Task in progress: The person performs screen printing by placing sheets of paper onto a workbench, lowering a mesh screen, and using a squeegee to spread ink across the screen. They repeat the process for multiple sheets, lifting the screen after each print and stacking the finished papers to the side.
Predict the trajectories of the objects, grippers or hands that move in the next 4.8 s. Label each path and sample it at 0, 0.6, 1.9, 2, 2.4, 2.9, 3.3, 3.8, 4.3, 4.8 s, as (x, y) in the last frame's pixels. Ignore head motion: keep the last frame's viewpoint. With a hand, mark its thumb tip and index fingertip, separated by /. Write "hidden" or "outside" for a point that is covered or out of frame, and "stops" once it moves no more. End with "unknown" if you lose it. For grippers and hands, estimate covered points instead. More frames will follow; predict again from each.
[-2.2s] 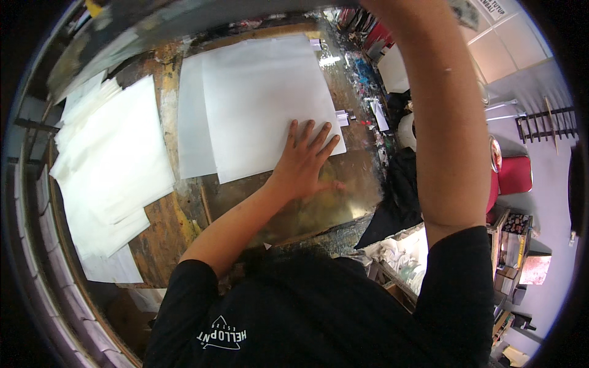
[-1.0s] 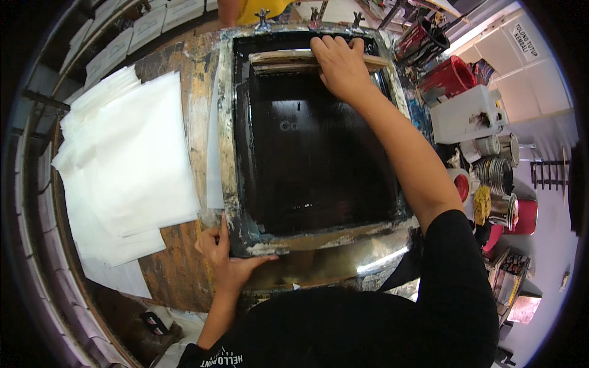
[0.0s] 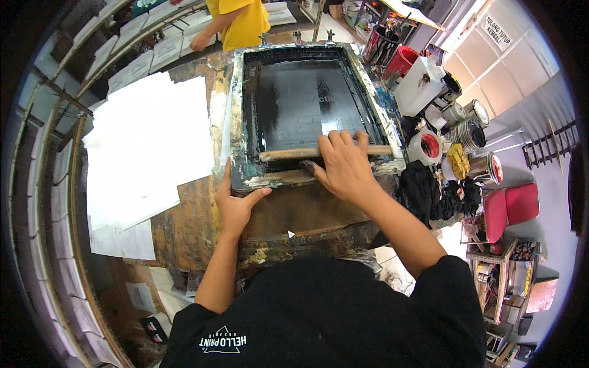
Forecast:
wooden mesh printing screen: (311, 112) (296, 25) (311, 43) (313, 42) (314, 31) (318, 90) (306, 116) (299, 119) (302, 107) (289, 45)
wooden squeegee: (326, 153) (309, 5) (328, 15) (328, 16) (327, 44) (325, 74) (325, 161) (303, 71) (326, 142) (319, 15)
white paper sheet: hidden (307, 118) (169, 143) (169, 143) (169, 143) hidden hidden hidden hidden hidden
white paper sheet: (155, 138) (155, 138) (295, 114) (305, 115) (308, 117) (312, 141) stops
left hand: (271, 189)/(230, 158) (255, 81)/(252, 76) (331, 191)/(321, 146) (344, 193)/(332, 146) (353, 199)/(342, 152) (243, 139)/(212, 113) (271, 203)/(236, 171) (272, 213)/(234, 172) (271, 197)/(233, 162) (253, 92)/(240, 88)
right hand: (314, 164)/(322, 143) outside/(331, 9) (293, 1)/(336, 17) outside/(337, 17) outside/(347, 10) (314, 83)/(326, 59) (334, 165)/(326, 150) (311, 74)/(303, 65) (334, 147)/(325, 127) (315, 17)/(336, 4)

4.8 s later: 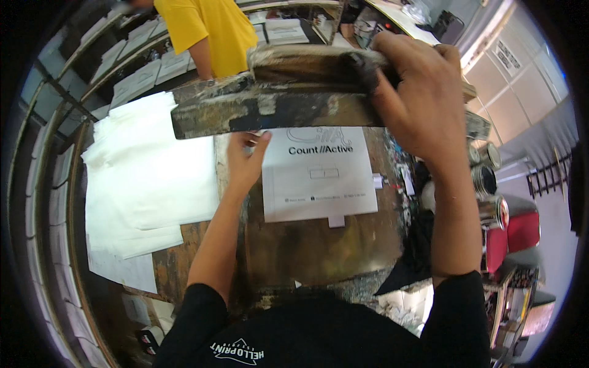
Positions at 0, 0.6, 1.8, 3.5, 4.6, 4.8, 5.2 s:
wooden mesh printing screen: (318, 103) (283, 52) (322, 91) (318, 169) (328, 162) (327, 151) (286, 93)
wooden squeegee: (359, 66) hidden hidden (316, 107) (343, 200) (354, 129) (354, 113)
white paper sheet: (318, 161) (292, 144) (189, 167) hidden hidden hidden hidden
white paper sheet: (158, 170) (158, 170) (311, 161) hidden hidden (328, 201) (318, 159)
left hand: (265, 132)/(250, 125) (228, 129)/(226, 133) (350, 246)/(348, 195) (275, 260)/(237, 222) (275, 228)/(231, 190) (215, 179)/(176, 140) (272, 104)/(268, 96)
right hand: (355, 71)/(379, 52) (368, 14)/(384, 16) (337, 31)/(375, 62) (321, 108)/(313, 98) (346, 212)/(344, 193) (341, 129)/(357, 102) (317, 55)/(359, 69)

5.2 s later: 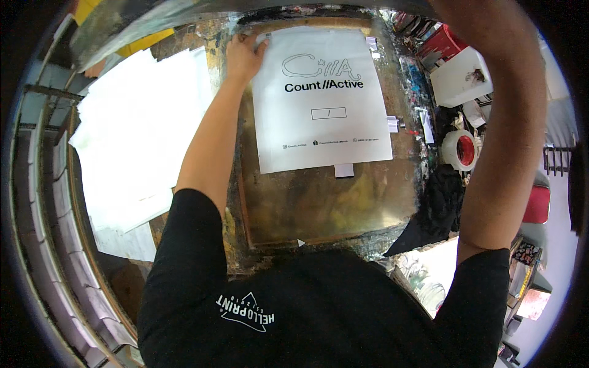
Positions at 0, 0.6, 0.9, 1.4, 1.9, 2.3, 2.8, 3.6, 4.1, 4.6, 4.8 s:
wooden mesh printing screen: (248, 7) (287, 19) (300, 27) (322, 17) (344, 4) (340, 41) (320, 101) (322, 103) (333, 98) outside outside
wooden squeegee: (365, 32) outside outside outside outside (373, 11) (339, 155) (315, 25) (356, 156) outside outside
white paper sheet: (322, 97) (205, 120) (92, 121) (92, 121) (92, 121) (92, 121) (92, 121) hidden hidden hidden hidden
white paper sheet: (147, 124) (147, 124) (147, 124) (301, 97) (321, 99) (326, 102) (326, 102) (326, 102) (326, 102) (326, 102) (326, 96)
left hand: (263, 39)/(258, 31) (137, 160)/(143, 163) (113, 181)/(105, 196) (347, 186)/(332, 130) (374, 200)/(371, 142) (222, 120)/(162, 86) (276, 199)/(237, 163) (273, 209)/(231, 169) (269, 194)/(221, 155) (254, 59)/(242, 41) (266, 50)/(259, 42)
right hand: outside outside outside outside outside outside (349, 161)/(340, 142) (320, 34)/(310, 15) (348, 167)/(351, 147) unknown

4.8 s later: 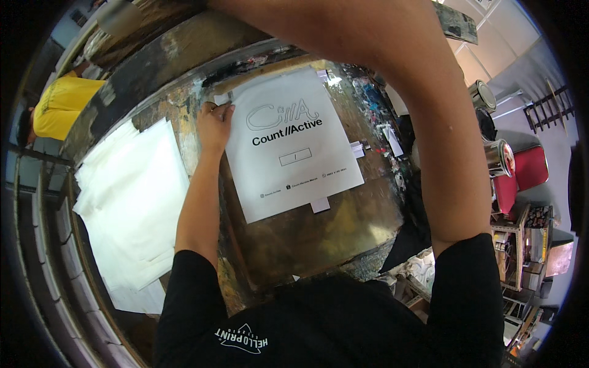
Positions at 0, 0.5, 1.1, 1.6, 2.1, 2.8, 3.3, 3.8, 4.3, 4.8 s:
wooden mesh printing screen: (221, 41) (200, 87) (232, 94) (211, 85) (262, 122) (287, 141) (286, 148) (284, 148) (288, 151) (251, 136)
wooden squeegee: (250, 14) (244, 15) (269, 36) hidden hidden (295, 119) (275, 80) (296, 139) (312, 186) (265, 86)
white paper sheet: (290, 140) (211, 185) (106, 221) (106, 221) (106, 221) hidden hidden hidden hidden hidden
white paper sheet: (136, 191) (136, 191) (157, 211) (280, 146) (290, 147) hidden hidden hidden hidden (276, 193)
left hand: (231, 107)/(224, 100) (163, 196)/(171, 200) (218, 232)/(187, 206) (346, 219)/(327, 168) (363, 221)/(351, 168) (273, 246)/(222, 217) (274, 254)/(224, 224) (272, 246)/(227, 220) (266, 239)/(218, 215) (197, 134)/(197, 134)
right hand: outside (257, 16)/outside (276, 38)/outside (188, 10)/(283, 23) unknown

